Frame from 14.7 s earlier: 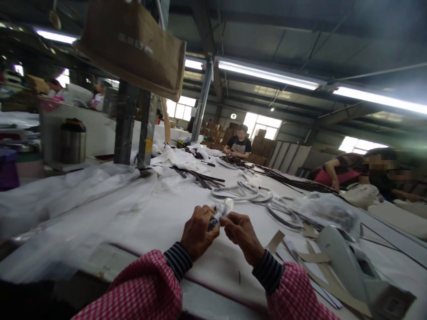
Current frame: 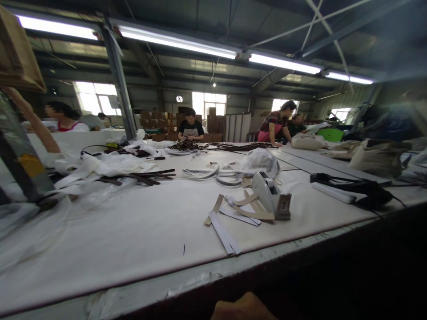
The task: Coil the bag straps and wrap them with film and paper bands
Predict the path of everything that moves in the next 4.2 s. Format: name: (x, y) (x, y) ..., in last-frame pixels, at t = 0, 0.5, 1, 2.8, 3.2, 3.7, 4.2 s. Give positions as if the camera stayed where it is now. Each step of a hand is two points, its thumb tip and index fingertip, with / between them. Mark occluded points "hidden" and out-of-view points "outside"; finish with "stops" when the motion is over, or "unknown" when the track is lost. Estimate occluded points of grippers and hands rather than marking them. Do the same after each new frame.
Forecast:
film-sleeved gray strap with metal clasp: hidden hidden (228, 273) (191, 263) (197, 311) (157, 229) (173, 240)

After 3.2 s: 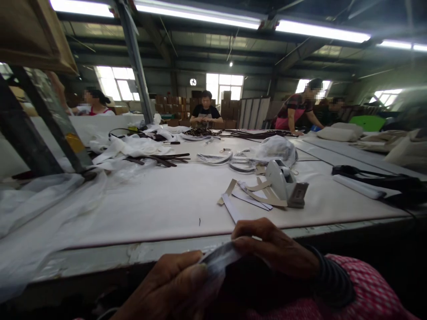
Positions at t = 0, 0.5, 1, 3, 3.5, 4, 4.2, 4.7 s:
film-sleeved gray strap with metal clasp: (215, 265) (181, 199) (193, 211) (180, 232) (162, 244) (154, 199) (160, 209) (164, 213)
left hand: (203, 265)/(208, 284) (166, 188)/(184, 181) (193, 232)/(201, 233) unknown
right hand: (233, 239)/(239, 255) (204, 241)/(194, 240) (200, 239)/(189, 253) (185, 233)/(182, 234) (176, 232)/(183, 228) (160, 202)/(160, 197) (170, 222)/(169, 209) (174, 201)/(169, 202)

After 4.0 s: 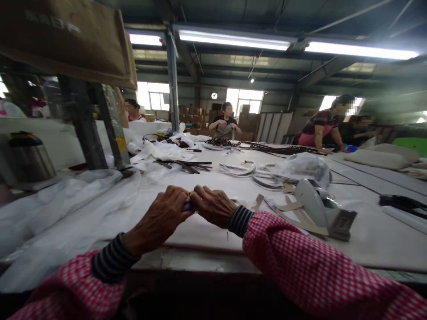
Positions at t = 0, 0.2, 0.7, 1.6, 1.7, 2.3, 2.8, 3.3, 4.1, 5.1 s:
film-sleeved gray strap with metal clasp: (188, 204) (189, 215) (193, 220) (198, 206) (197, 206) (201, 205) (219, 184) (227, 190) (231, 194) (235, 196)
left hand: (191, 213)/(190, 207) (186, 229)/(192, 221) (186, 231)/(193, 225) (198, 223)/(199, 219) (200, 221)/(199, 222) (203, 221)/(204, 219) (220, 188)/(215, 195) (226, 195)/(222, 199) (232, 198)/(228, 202) (236, 205)/(236, 203)
right hand: (194, 208)/(193, 203) (199, 230)/(198, 216) (203, 209)/(198, 209) (206, 218)/(204, 218) (206, 222)/(205, 218) (207, 220)/(206, 216) (266, 206)/(268, 212) (269, 223)/(267, 223) (244, 186)/(244, 194) (238, 183)/(244, 190)

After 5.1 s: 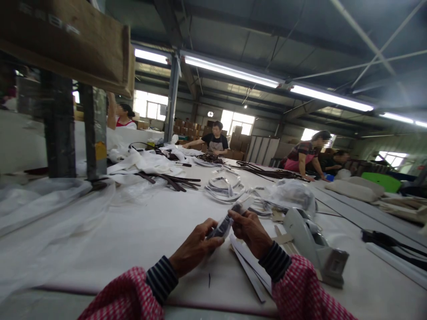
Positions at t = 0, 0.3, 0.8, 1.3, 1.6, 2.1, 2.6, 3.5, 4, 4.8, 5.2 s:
left hand: (224, 240)/(224, 235) (220, 233)/(219, 233) (221, 235)/(218, 237) (219, 238)/(219, 234) (220, 236)/(216, 235) (220, 238)/(212, 237) (221, 240)/(212, 240) (221, 245)/(212, 241) (217, 248)/(213, 241) stops
right hand: (228, 211)/(233, 220) (222, 213)/(228, 229) (214, 229)/(217, 235) (231, 207)/(235, 216) (217, 226)/(218, 229) (214, 233)/(210, 233) (212, 236)/(211, 235) (211, 239)/(212, 238) (211, 240)/(210, 236) stops

